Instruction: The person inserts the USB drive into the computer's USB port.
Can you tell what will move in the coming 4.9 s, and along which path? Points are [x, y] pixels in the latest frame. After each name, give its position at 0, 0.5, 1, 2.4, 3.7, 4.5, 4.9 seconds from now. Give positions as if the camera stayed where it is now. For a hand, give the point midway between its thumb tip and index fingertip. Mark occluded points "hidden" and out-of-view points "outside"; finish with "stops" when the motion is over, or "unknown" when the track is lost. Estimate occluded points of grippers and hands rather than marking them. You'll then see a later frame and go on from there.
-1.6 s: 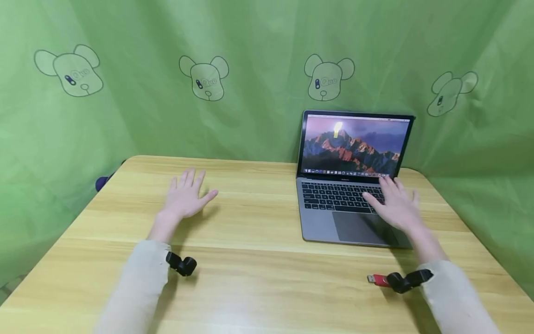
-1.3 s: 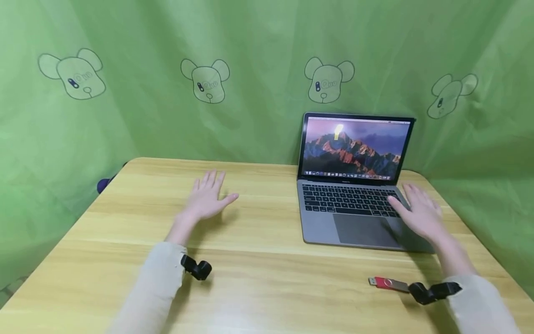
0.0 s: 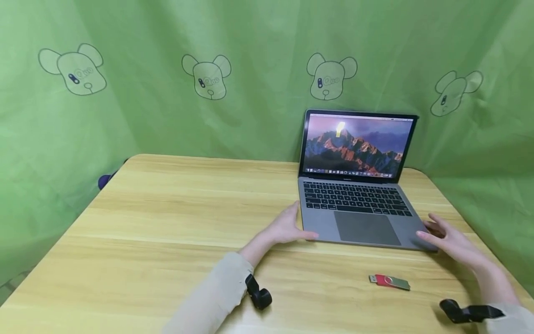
right hand: [434, 221] [431, 222] [432, 223] [435, 227] [439, 232] unknown

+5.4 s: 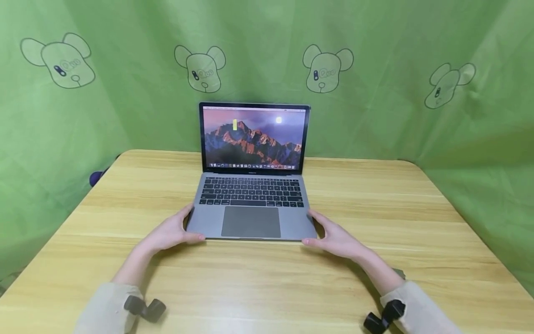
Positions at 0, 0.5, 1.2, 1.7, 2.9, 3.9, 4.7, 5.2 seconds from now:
red and silver USB drive: [399, 274] [399, 274] [399, 274] [399, 274] [382, 265] [371, 255] [352, 233] [343, 205]

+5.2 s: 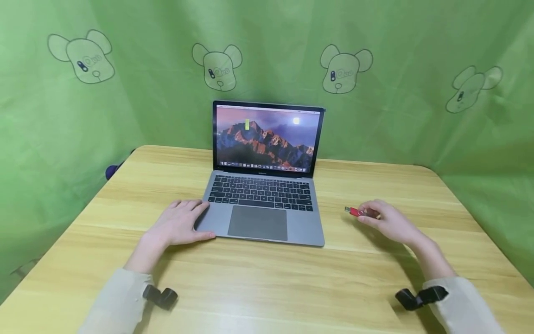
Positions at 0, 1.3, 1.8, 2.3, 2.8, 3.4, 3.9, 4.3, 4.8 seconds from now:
red and silver USB drive: [360, 212] [332, 195] [329, 193] [329, 192] [328, 192] stops
right hand: [369, 215] [342, 196] [339, 194] [339, 192] [339, 193] [339, 194] [337, 193] stops

